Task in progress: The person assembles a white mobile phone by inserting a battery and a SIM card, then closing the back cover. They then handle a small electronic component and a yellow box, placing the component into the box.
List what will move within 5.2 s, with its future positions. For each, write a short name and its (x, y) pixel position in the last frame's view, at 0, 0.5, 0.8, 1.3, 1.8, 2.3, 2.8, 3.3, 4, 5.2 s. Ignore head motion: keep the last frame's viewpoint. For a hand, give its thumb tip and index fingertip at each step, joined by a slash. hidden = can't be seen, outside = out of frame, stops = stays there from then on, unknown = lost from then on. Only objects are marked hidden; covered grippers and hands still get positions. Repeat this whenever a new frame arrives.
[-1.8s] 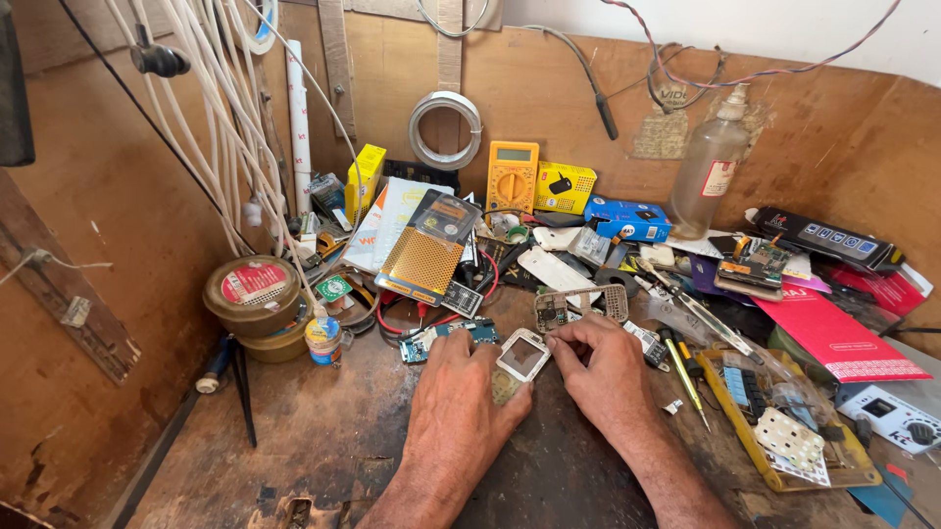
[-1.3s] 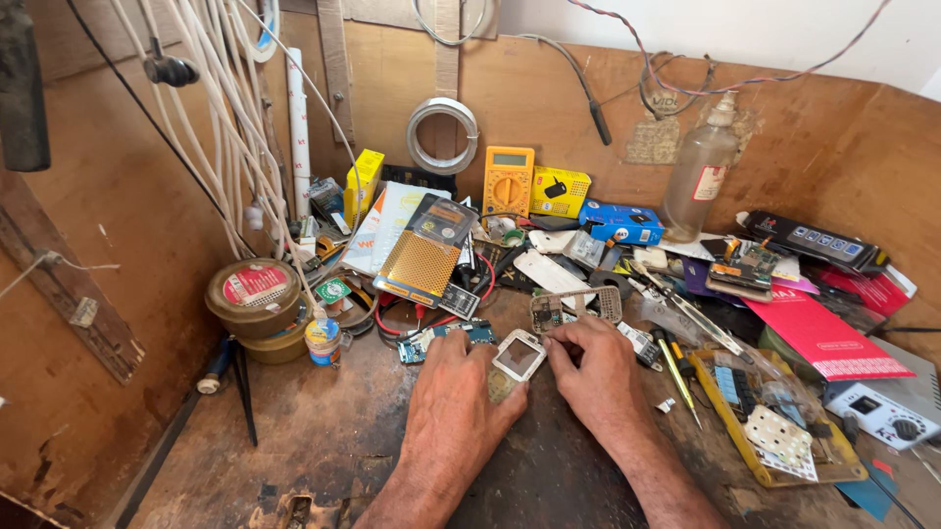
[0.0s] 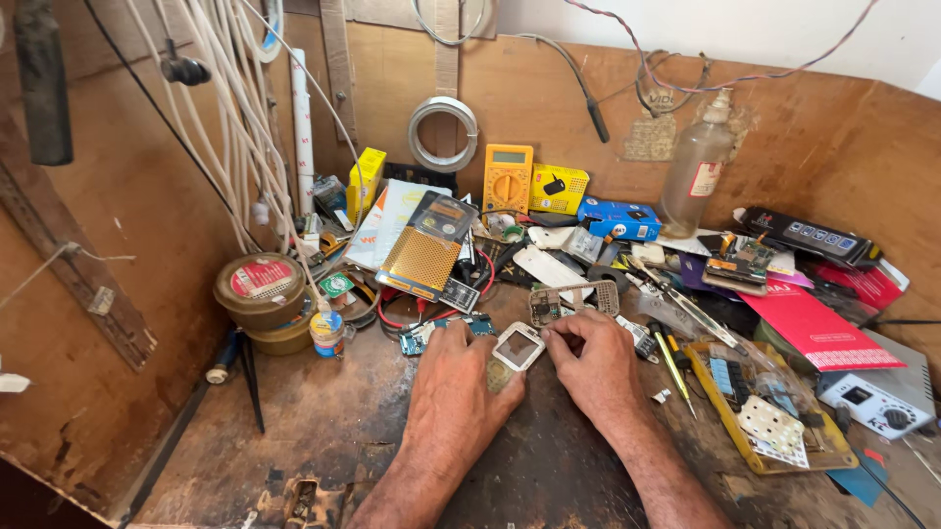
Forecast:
left hand: (517, 382)/(491, 346) (516, 383)/(490, 348) (517, 386)/(489, 350) (516, 386)/(492, 342) (516, 387)/(492, 341) (515, 388)/(489, 335) (510, 381)/(498, 332) (520, 338)/(521, 306) (515, 341)/(518, 306) (516, 345)/(520, 307)

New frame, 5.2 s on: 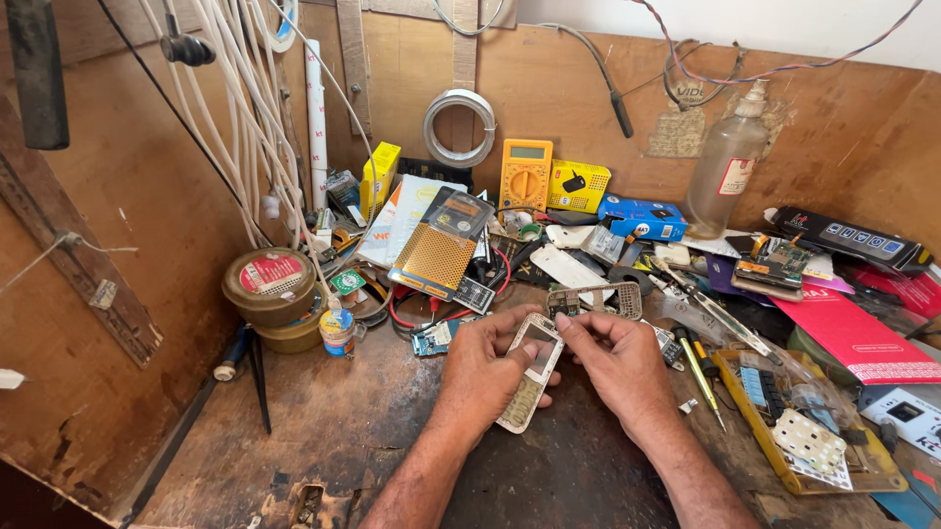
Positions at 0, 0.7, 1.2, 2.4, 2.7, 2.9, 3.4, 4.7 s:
blue phone circuit board: (438, 336) (438, 336) (438, 336) (438, 336) (438, 336) (438, 336) (438, 336) (485, 336)
left hand: (534, 347)/(538, 307) (533, 345)/(540, 307) (529, 340)/(534, 307) (525, 347)/(518, 309) (536, 355)/(524, 315) (552, 371)/(528, 322) (565, 387)/(532, 322) (463, 356)/(453, 326)
right hand: (562, 324)/(558, 333) (562, 323)/(556, 331) (581, 312)/(561, 322) (571, 323)/(567, 333) (574, 319)/(568, 333) (581, 313)/(580, 321) (586, 308)/(586, 312) (587, 306)/(584, 310)

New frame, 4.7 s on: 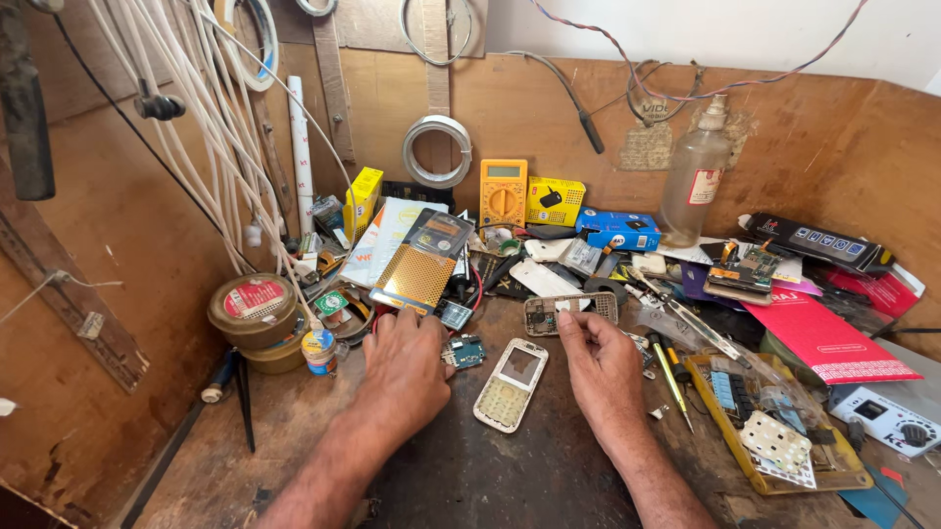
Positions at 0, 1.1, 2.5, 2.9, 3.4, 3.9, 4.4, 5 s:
white phone front casing with keypad: (510, 385) (510, 385) (521, 387) (518, 382) (493, 355) (503, 340) (486, 338) (484, 338)
blue phone circuit board: (457, 353) (513, 327) (557, 315) (561, 311) (560, 310) (545, 315) (505, 336) (502, 338)
left hand: (446, 373)/(436, 344) (508, 336)/(498, 328) (524, 383)/(481, 339) (529, 408)/(488, 364) (506, 367)/(505, 347) (449, 302)/(501, 305) (438, 306)/(505, 307) (444, 305)/(508, 310)
right hand: (563, 319)/(563, 322) (523, 348)/(540, 314) (545, 337)/(572, 307) (547, 331)/(577, 302) (548, 326)/(578, 302) (541, 332)/(570, 309) (506, 357)/(532, 330) (504, 356)/(527, 327)

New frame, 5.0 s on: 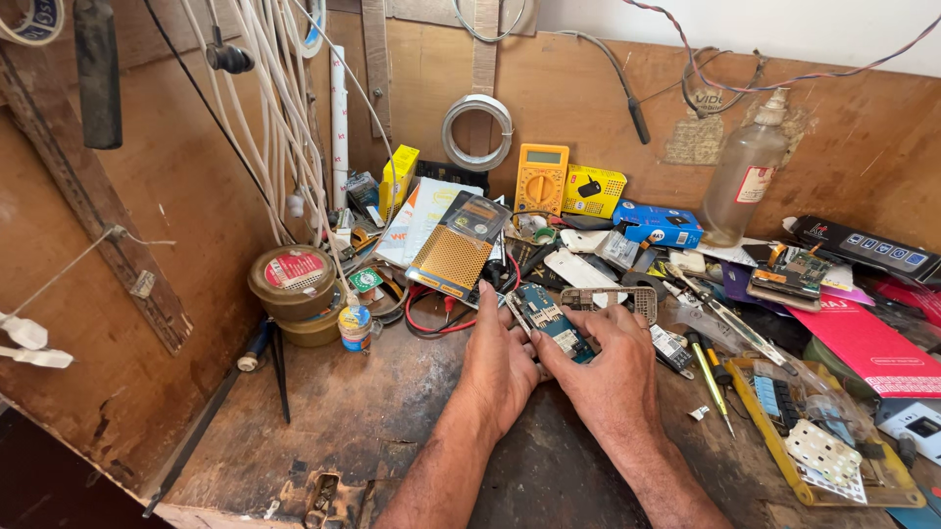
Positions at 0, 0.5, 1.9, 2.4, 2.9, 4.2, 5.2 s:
white phone front casing with keypad: (522, 323) (522, 323) (526, 331) (544, 339) (541, 334) (531, 337) (517, 324)
blue phone circuit board: (551, 323) (554, 322) (548, 325) (546, 333) (542, 330) (533, 332) (520, 319)
left hand: (480, 287)/(544, 297) (482, 287)/(545, 297) (483, 289)/(542, 300) (515, 292)/(545, 299) (541, 319)/(547, 303) (496, 302)/(531, 299) (518, 321)/(522, 289)
right hand: (542, 343)/(566, 316) (545, 340)/(567, 315) (539, 346)/(564, 315) (571, 321)/(580, 315) (584, 334)/(581, 330) (560, 367)/(557, 338) (557, 375)/(556, 357)

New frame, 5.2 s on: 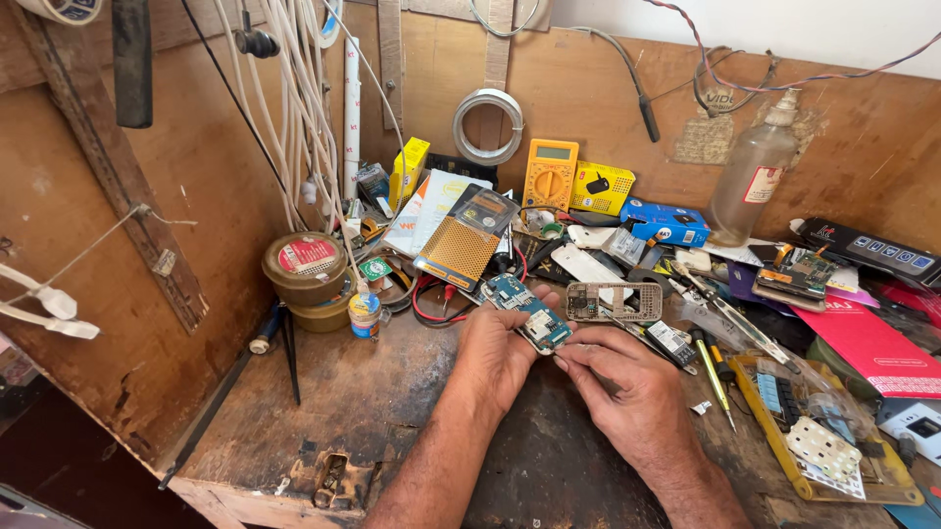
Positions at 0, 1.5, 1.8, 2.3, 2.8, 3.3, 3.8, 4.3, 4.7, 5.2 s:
white phone front casing with keypad: (523, 316) (523, 317) (522, 316) (522, 316) (521, 316) (521, 314) (536, 313) (560, 323) (556, 331) (557, 338)
blue phone circuit board: (526, 312) (526, 313) (525, 312) (525, 312) (524, 311) (524, 310) (536, 310) (560, 320) (556, 328) (557, 335)
left hand: (524, 313)/(529, 282) (536, 329)/(529, 285) (536, 328)/(530, 287) (542, 334)/(528, 287) (541, 337)/(525, 288) (540, 335)/(526, 286) (539, 307)/(546, 288) (568, 324)/(571, 293) (551, 298)/(553, 283) (557, 301)/(552, 284)
right hand: (562, 367)/(562, 348) (562, 365)/(561, 348) (560, 367)/(556, 346) (560, 367)/(555, 348) (559, 364)/(557, 341) (561, 368)/(554, 348) (591, 336)/(589, 324) (578, 340)/(575, 345) (573, 347)/(574, 350) (570, 353)/(574, 362)

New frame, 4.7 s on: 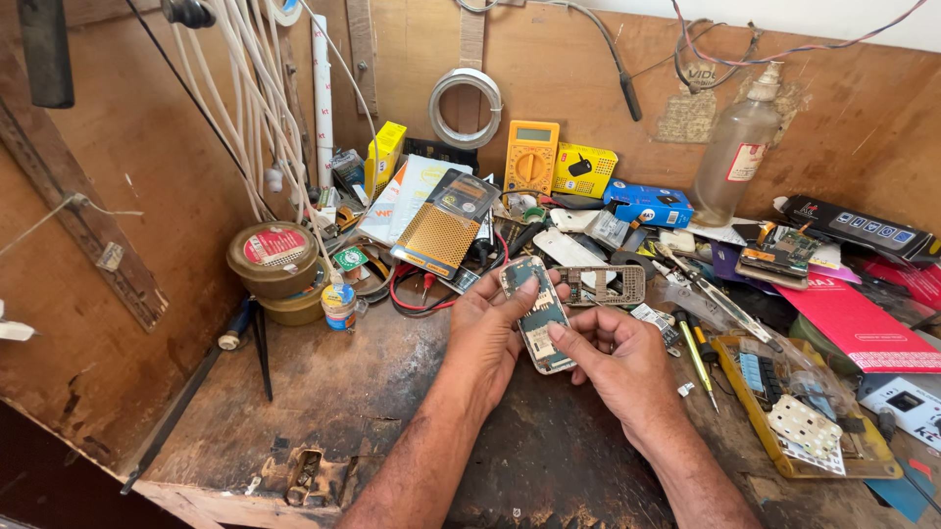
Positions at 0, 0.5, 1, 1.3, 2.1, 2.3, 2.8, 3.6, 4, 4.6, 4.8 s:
white phone front casing with keypad: (538, 317) (539, 324) (539, 323) (536, 324) (529, 325) (521, 318) (525, 314) (529, 316) (551, 298) (589, 326) (582, 326)
blue phone circuit board: (538, 314) (539, 321) (539, 320) (536, 321) (529, 322) (521, 315) (525, 311) (529, 313) (551, 295) (589, 324) (582, 324)
left hand: (532, 284)/(534, 268) (538, 287)/(533, 269) (538, 280)/(539, 268) (540, 281)/(538, 270) (527, 281)/(529, 272) (513, 275)/(515, 268) (524, 275)/(527, 271) (538, 288)/(534, 274) (556, 304)/(558, 282) (566, 318)/(568, 309) (558, 321)/(560, 307)
right hand: (556, 333)/(557, 336) (552, 339)/(556, 349) (556, 333)/(556, 346) (552, 334)/(551, 346) (548, 328)/(540, 341) (578, 308)/(546, 333) (542, 339)/(537, 337) (551, 333)/(540, 343) (584, 308)/(567, 335) (609, 303)/(611, 294) (603, 304)/(605, 298)

